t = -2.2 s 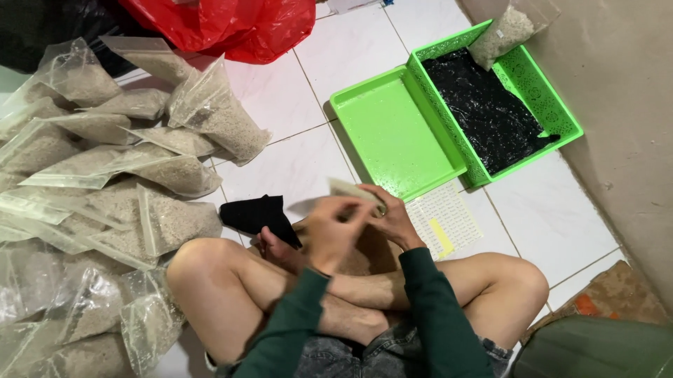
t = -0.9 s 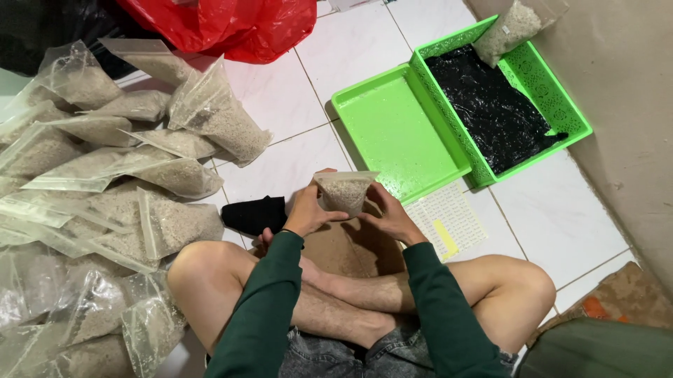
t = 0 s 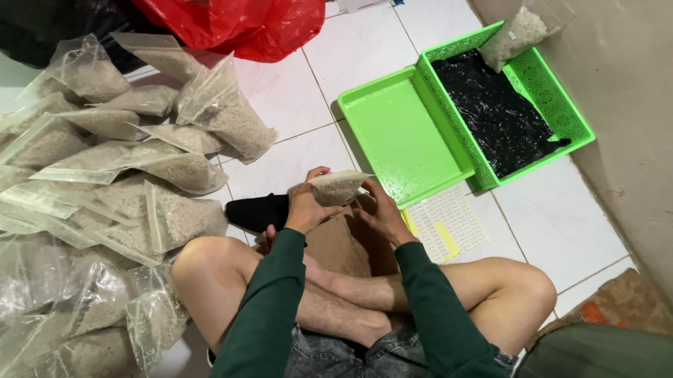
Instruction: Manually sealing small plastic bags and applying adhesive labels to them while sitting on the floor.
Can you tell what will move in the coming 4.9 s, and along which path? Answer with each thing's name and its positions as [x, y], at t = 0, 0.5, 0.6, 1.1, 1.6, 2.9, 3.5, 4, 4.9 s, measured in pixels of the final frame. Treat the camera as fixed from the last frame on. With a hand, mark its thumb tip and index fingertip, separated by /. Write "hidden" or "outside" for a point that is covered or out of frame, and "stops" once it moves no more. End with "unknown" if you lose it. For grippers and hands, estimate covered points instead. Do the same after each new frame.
yellow-backed label sheet: [439, 230] [439, 230] [439, 230] [439, 230] [443, 229] [370, 220] [375, 238] [368, 240] [363, 236]
left hand: [345, 211]/[329, 171] [338, 217]/[317, 169] [336, 217]/[313, 172] [299, 227]/[299, 205] [325, 241]/[334, 227] [376, 219]/[373, 209] [374, 214]/[372, 212] [367, 212]/[367, 209] [366, 214]/[366, 214]
right hand: [354, 214]/[360, 177] [371, 233]/[365, 225] [368, 235]/[365, 231] [439, 217]/[441, 216] [434, 220]/[439, 210] [371, 220]/[375, 213] [374, 225]/[375, 218] [368, 224]/[371, 211] [368, 227]/[369, 213]

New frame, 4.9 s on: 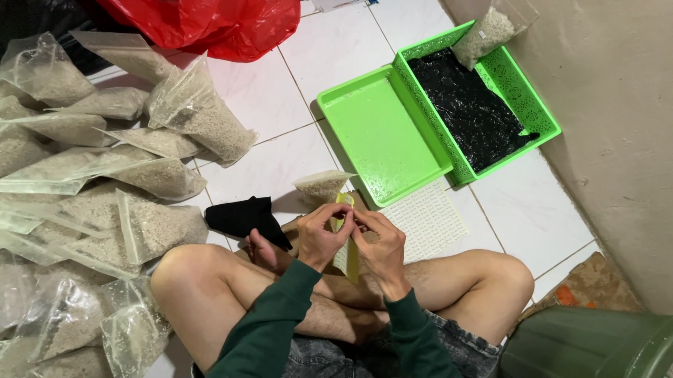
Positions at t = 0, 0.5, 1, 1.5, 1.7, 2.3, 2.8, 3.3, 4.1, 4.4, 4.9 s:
small zip bag of pale granules: [322, 187] [322, 187] [322, 187] [322, 187] [322, 187] [322, 187] [322, 187] [322, 187] [320, 182] [324, 175] [341, 185]
yellow-backed label sheet: [350, 236] [353, 237] [364, 235] [416, 224] stops
small white adhesive label: hidden hidden [351, 207] [349, 206] [345, 207] [348, 206] [357, 206] [365, 206] [360, 214] [369, 208] [346, 204]
left hand: [350, 211]/[349, 212] [349, 211]/[350, 212] [343, 209]/[345, 209] [346, 208]/[344, 207] [342, 208]/[343, 208] [344, 210]/[345, 208] [345, 214]/[354, 210] [273, 195]/[265, 191] [340, 203]/[314, 177] [352, 201]/[323, 187] [354, 227]/[339, 181]
right hand: [352, 224]/[352, 211] [353, 225]/[354, 213] [369, 219]/[371, 211] [419, 220]/[428, 201] [379, 221]/[382, 214] [353, 211]/[349, 207] [360, 209]/[356, 209] [372, 211]/[369, 213] [364, 217]/[364, 217] [373, 209]/[373, 210] [353, 206]/[355, 205]

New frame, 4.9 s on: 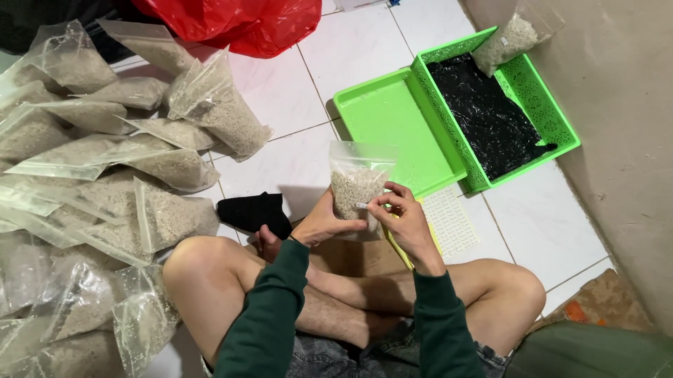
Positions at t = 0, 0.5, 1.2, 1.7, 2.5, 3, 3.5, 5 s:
small zip bag of pale granules: [357, 187] [359, 187] [359, 187] [358, 187] [361, 190] [362, 189] [360, 190] [512, 76]
left hand: [368, 229]/[354, 182] [354, 202]/[352, 183] [362, 204]/[355, 185] [365, 200]/[353, 180] [361, 190]/[350, 178] stops
right hand: [369, 209]/[370, 207] [368, 207]/[372, 205] [369, 205]/[372, 203] [360, 201]/[397, 178] [377, 195]/[393, 180] [363, 191]/[379, 172] [360, 201]/[382, 183] [523, 70]/[533, 81]

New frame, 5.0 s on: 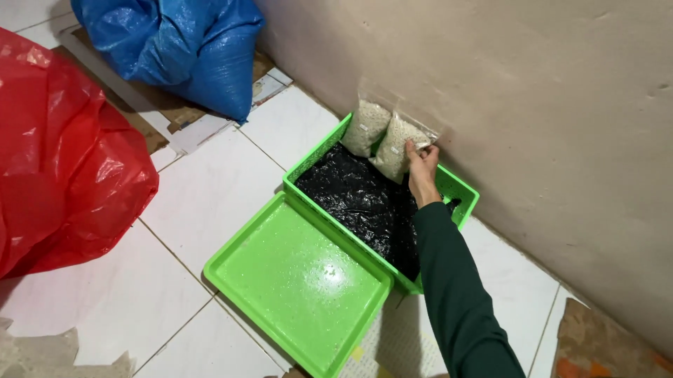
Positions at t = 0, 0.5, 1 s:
right hand: [408, 139]/[422, 142] [411, 150]/[421, 155] [391, 167]/[392, 156]

